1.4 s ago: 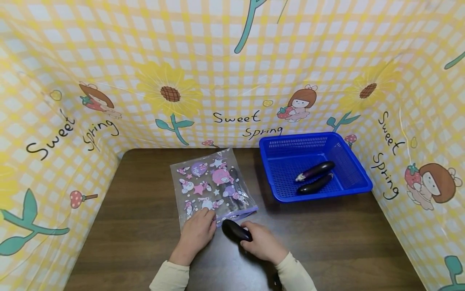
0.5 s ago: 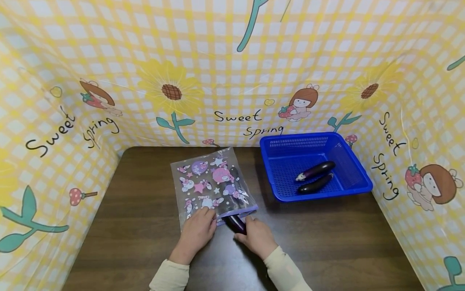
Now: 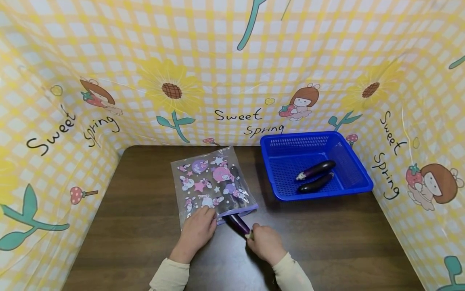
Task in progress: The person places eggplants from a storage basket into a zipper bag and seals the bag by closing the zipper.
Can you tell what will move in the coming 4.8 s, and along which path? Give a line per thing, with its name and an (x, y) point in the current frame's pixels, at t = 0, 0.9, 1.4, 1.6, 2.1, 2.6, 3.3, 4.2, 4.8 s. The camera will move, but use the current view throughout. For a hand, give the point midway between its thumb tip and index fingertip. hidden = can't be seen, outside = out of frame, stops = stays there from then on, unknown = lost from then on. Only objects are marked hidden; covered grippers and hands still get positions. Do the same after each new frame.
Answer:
dark purple eggplant: (237, 224) (222, 206) (220, 203) (220, 202) (218, 193) stops
dark purple eggplant with pale stem: (316, 170) (316, 170) (316, 170) (316, 170) (316, 170) (316, 170) (316, 170) (309, 171) (305, 171)
left hand: (208, 218) (209, 217) (208, 217) (208, 217) (208, 216) (206, 217) (196, 222) stops
right hand: (244, 237) (226, 225) (226, 223) (225, 222) (224, 218) (228, 222) (274, 165) (298, 161) (287, 169)

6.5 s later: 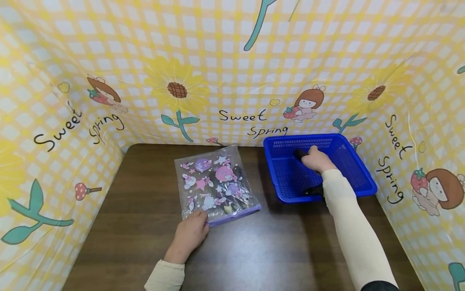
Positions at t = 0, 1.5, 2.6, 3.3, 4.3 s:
dark purple eggplant with pale stem: (306, 159) (281, 186) (234, 234) (227, 228) (230, 230)
right hand: (298, 153) (273, 188) (230, 239) (219, 227) (234, 240)

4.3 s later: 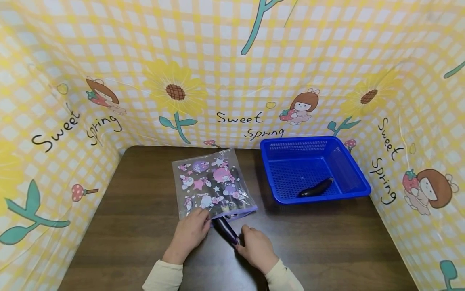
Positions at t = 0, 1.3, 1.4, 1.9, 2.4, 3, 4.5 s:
dark purple eggplant with pale stem: (227, 230) (213, 211) (213, 209) (212, 204) (211, 198) stops
dark purple eggplant: (316, 188) (316, 188) (316, 188) (316, 188) (316, 188) (316, 188) (306, 183)
right hand: (231, 240) (215, 227) (215, 226) (214, 225) (214, 223) (228, 218) (294, 179)

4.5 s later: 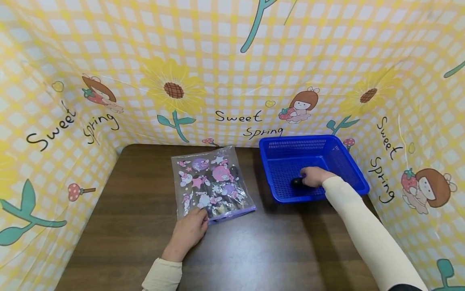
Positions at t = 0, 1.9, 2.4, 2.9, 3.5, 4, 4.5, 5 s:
dark purple eggplant: (305, 182) (300, 163) (299, 171) (297, 167) (296, 166) (283, 177) (271, 192) (247, 209)
right hand: (293, 178) (297, 169) (290, 173) (286, 168) (285, 171) (275, 183) (262, 195) (241, 214)

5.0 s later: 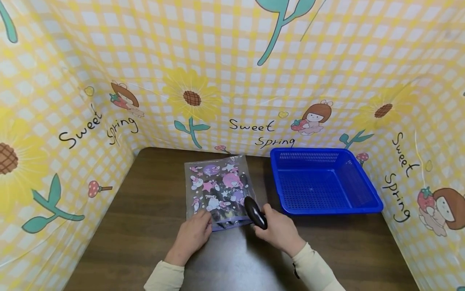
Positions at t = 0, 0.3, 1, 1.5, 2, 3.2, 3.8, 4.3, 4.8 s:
dark purple eggplant: (256, 215) (244, 228) (227, 242) (219, 238) (217, 234) (216, 230) (212, 221) (208, 215) (205, 209)
left hand: (203, 223) (203, 222) (203, 222) (203, 222) (198, 225) (189, 229) stops
right hand: (250, 220) (239, 233) (224, 248) (212, 240) (212, 239) (217, 240) (211, 239) (211, 238) (207, 235)

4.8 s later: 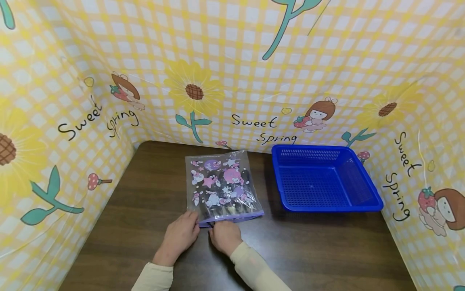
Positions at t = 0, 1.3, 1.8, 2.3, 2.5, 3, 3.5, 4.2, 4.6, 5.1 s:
right hand: (207, 230) (214, 237) (201, 240) (182, 233) (180, 227) (183, 225) (187, 225) (193, 223) (189, 225) (200, 223)

